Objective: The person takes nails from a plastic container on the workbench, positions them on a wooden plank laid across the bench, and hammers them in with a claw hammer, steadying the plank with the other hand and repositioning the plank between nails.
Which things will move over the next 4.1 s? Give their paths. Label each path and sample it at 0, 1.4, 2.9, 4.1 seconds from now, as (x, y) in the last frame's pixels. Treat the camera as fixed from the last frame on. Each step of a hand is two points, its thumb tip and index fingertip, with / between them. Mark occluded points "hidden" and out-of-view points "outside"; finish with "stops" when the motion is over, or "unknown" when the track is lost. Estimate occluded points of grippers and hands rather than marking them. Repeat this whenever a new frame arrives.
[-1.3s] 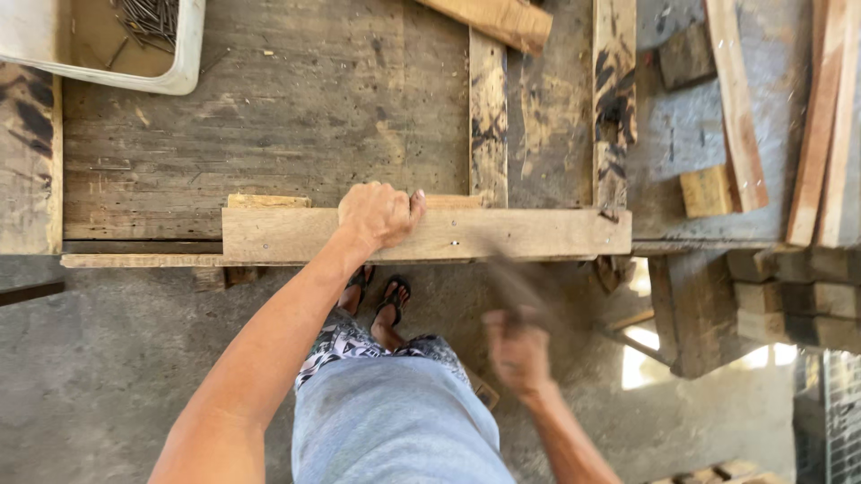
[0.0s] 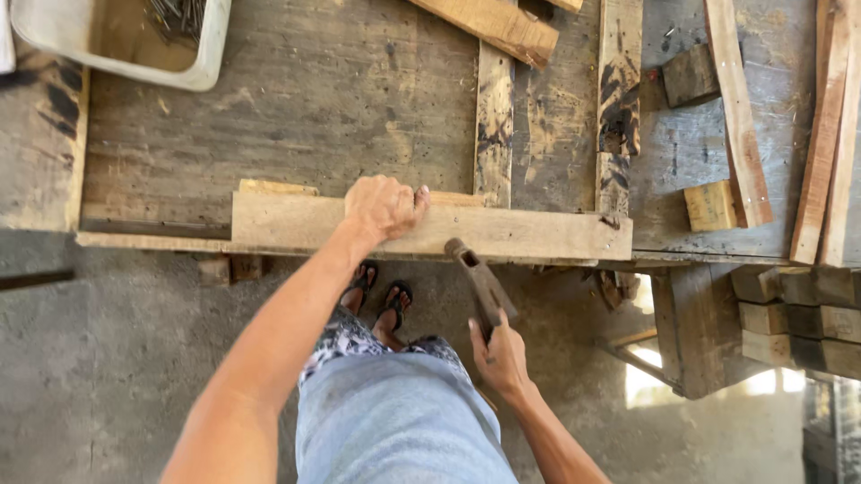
claw hammer with dark handle: (486, 290) (708, 417) (528, 289) (528, 306)
left hand: (429, 187)/(393, 222) (391, 182)/(381, 187) (416, 320)/(423, 308) (409, 205)/(389, 220)
right hand: (475, 318)/(491, 314) (684, 414)/(667, 390) (515, 313)/(508, 317) (514, 328)/(512, 328)

